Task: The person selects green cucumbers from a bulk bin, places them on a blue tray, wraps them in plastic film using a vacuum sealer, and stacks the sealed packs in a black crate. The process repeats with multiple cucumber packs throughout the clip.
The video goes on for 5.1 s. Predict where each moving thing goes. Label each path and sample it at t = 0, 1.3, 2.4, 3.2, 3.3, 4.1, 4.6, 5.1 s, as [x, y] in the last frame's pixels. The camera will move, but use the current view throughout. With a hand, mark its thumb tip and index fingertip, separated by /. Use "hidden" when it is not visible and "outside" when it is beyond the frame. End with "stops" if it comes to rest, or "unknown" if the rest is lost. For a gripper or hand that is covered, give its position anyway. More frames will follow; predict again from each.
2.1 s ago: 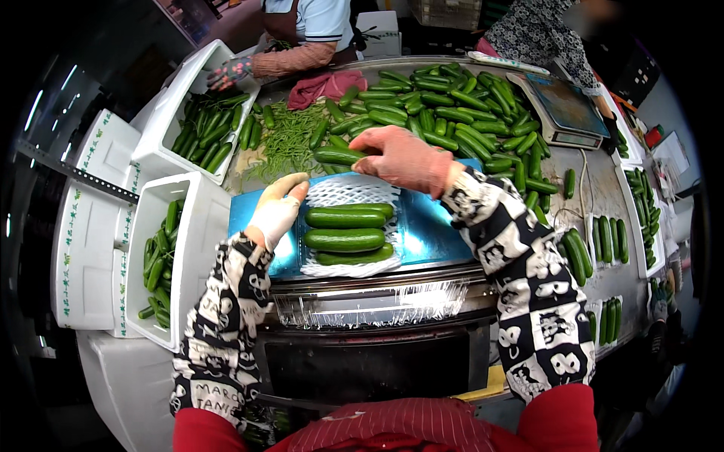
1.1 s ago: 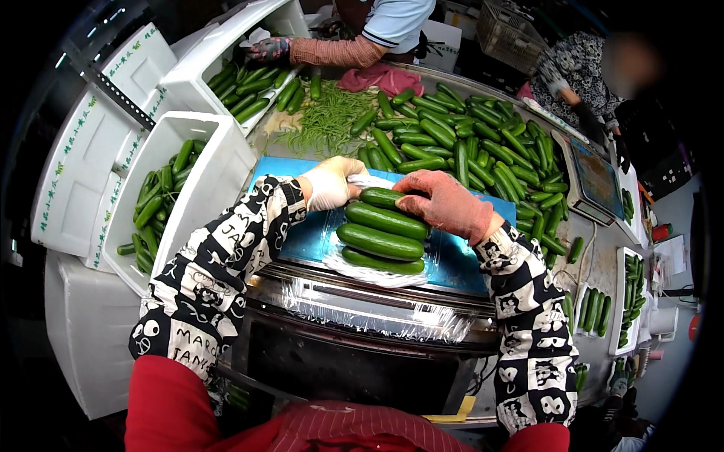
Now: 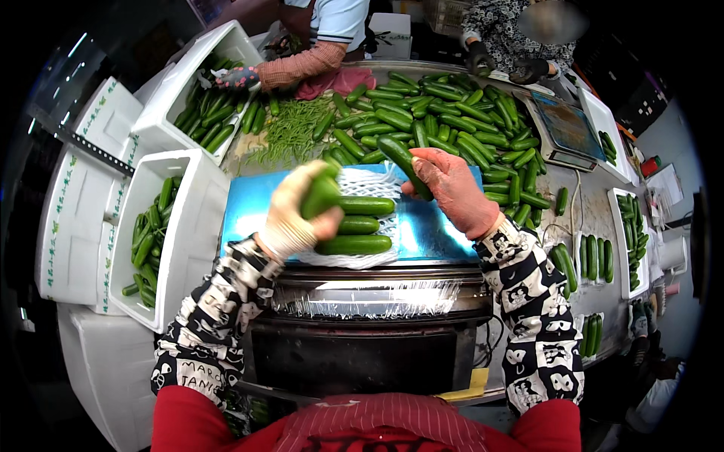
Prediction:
single green cucumber: [405, 165] [360, 210] [366, 203] hidden hidden [392, 215] [361, 231] [361, 232]
pair of green cucumbers: [321, 192] [318, 216] [310, 205] [314, 214] [312, 213] [325, 178] [298, 186] [298, 195]
left hand: [339, 215]/[330, 171] [337, 237]/[318, 200] [324, 223]/[311, 203] [329, 233]/[313, 208] [326, 230]/[309, 205] [351, 196]/[331, 163] [297, 175]/[328, 163] [284, 162]/[325, 170]
right hand: [407, 172]/[403, 158] [350, 230]/[370, 213] [354, 237]/[353, 210] [358, 223]/[358, 214] [356, 228]/[353, 215] [408, 224]/[411, 204] [377, 240]/[381, 213] [380, 248]/[382, 218]

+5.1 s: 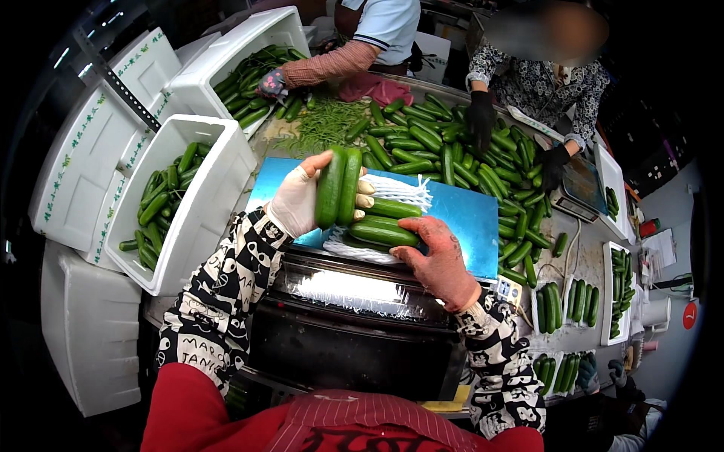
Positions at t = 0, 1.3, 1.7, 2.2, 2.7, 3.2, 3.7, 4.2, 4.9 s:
single green cucumber: [384, 234] [398, 245] [380, 251] [373, 250] [376, 248] [369, 250] [372, 251] stops
pair of green cucumbers: [338, 186] [375, 214] stops
clear plastic film sheet: [362, 294] [362, 294] [362, 294] [362, 294] [376, 305] [379, 303] [378, 304] [370, 296] [368, 295]
left hand: [330, 153]/[365, 169] [354, 266]/[346, 255] [349, 271]/[349, 261] [355, 278]/[353, 274] [368, 273]/[363, 273] [364, 288]/[366, 284] [365, 279]/[361, 268] [346, 270]/[345, 258] [342, 273]/[342, 259]
right hand: [397, 252]/[405, 225] [413, 269]/[423, 242] [395, 268]/[401, 243] [381, 270]/[378, 246] [385, 261]/[376, 237] [376, 263]/[366, 235] [380, 268]/[363, 235] [418, 281]/[414, 267] [413, 281]/[417, 275]

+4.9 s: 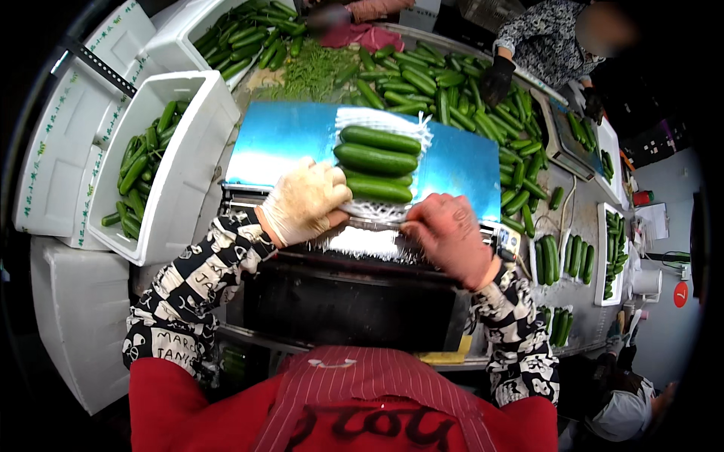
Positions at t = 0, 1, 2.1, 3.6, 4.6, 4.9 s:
white foam-net tray of cucumbers: [377, 164] [377, 164] [377, 172] [372, 175] [355, 352] [366, 370]
single green cucumber: [378, 190] [378, 190] [375, 201] [371, 207] [357, 372] [371, 393]
pair of green cucumbers: [378, 150] [378, 150] [372, 173] [354, 169] [345, 335] [354, 349]
clear plastic film sheet: [369, 240] [360, 289] [379, 158] [377, 164] [357, 347] [368, 369]
left hand: [338, 219]/[337, 204] [277, 271]/[275, 274] [331, 129]/[330, 133] [310, 133]/[315, 136] [300, 325]/[310, 323] [308, 340]/[318, 330]
right hand: [414, 225]/[418, 218] [452, 313]/[444, 309] [428, 162]/[427, 156] [401, 168]/[406, 177] [399, 331]/[398, 323] [409, 349]/[401, 322]

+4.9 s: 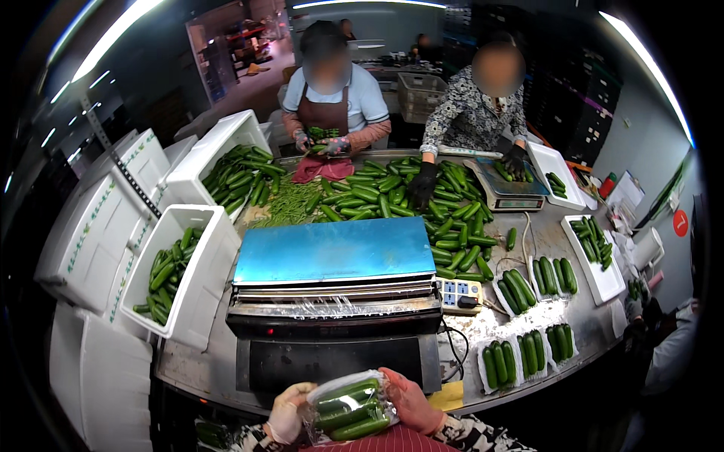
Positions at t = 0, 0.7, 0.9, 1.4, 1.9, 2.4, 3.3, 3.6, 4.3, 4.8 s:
white foam-net tray of cucumbers: [351, 408] [370, 391] [367, 404] [366, 403] [368, 396] [355, 406] outside outside [210, 445] [226, 416]
clear plastic film sheet: [350, 403] [370, 379] [368, 394] [367, 394] [371, 391] [360, 400] outside outside [217, 444] [234, 415]
left hand: [303, 394]/[311, 388] [376, 396]/[345, 350] [385, 409]/[347, 368] [382, 405]/[342, 368] [332, 366]/[358, 361] [361, 397]/[337, 378] outside outside outside/[203, 430] [238, 431]/[221, 390]
right hand: [385, 386]/[378, 371] [394, 367]/[392, 340] [387, 389]/[386, 363] [381, 381]/[382, 360] [374, 361]/[373, 350] [374, 373]/[366, 369] [273, 419]/[273, 409] [256, 432]/[256, 420] [217, 424]/[221, 396] [244, 392]/[248, 380]

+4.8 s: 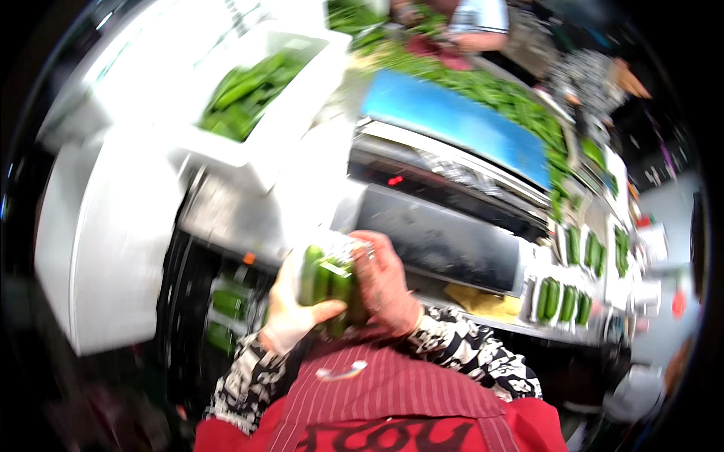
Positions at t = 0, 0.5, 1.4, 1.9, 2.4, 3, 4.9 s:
white foam-net tray of cucumbers: [331, 282] [491, 111] [476, 135] [480, 131] [480, 131] [480, 131] [423, 284]
clear plastic film sheet: [331, 282] [484, 112] [472, 137] [485, 130] [485, 130] hidden hidden
clear plastic film sheet: [452, 172] [452, 172] [452, 172] [466, 182] [463, 185] [482, 113] [421, 274]
left hand: [342, 306]/[314, 245] [474, 121]/[490, 97] [461, 159]/[473, 120] [397, 149]/[404, 135] [409, 165]/[413, 167] [445, 83]/[455, 71] [376, 263]/[387, 255]
right hand: [355, 250]/[354, 237] [495, 123]/[491, 118] [479, 124]/[481, 119] [533, 204]/[532, 191] [514, 214]/[512, 209] [523, 117]/[519, 112] [455, 253]/[446, 255]

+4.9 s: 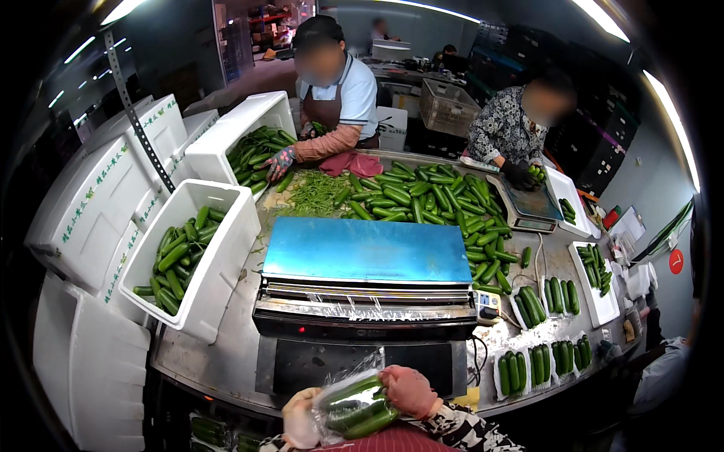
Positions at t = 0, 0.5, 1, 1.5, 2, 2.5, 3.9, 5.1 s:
white foam-net tray of cucumbers: [356, 407] [307, 432] outside outside [215, 449] hidden hidden hidden
clear plastic film sheet: [354, 398] [312, 430] outside outside [218, 450] hidden hidden hidden
white foam-net tray of cucumbers: [511, 373] [511, 373] [511, 373] [511, 373] [511, 373] [511, 373] [502, 373] [391, 247]
left hand: [306, 397]/[317, 388] [319, 448]/[306, 411] outside/[243, 437] outside outside [271, 407]/[260, 401] [502, 351]/[496, 341] [353, 227]/[343, 233]
right hand: [381, 375]/[376, 376] [301, 401]/[299, 401] [252, 450]/[263, 444] outside outside [429, 391]/[441, 377] [501, 374]/[510, 375] [389, 242]/[396, 243]

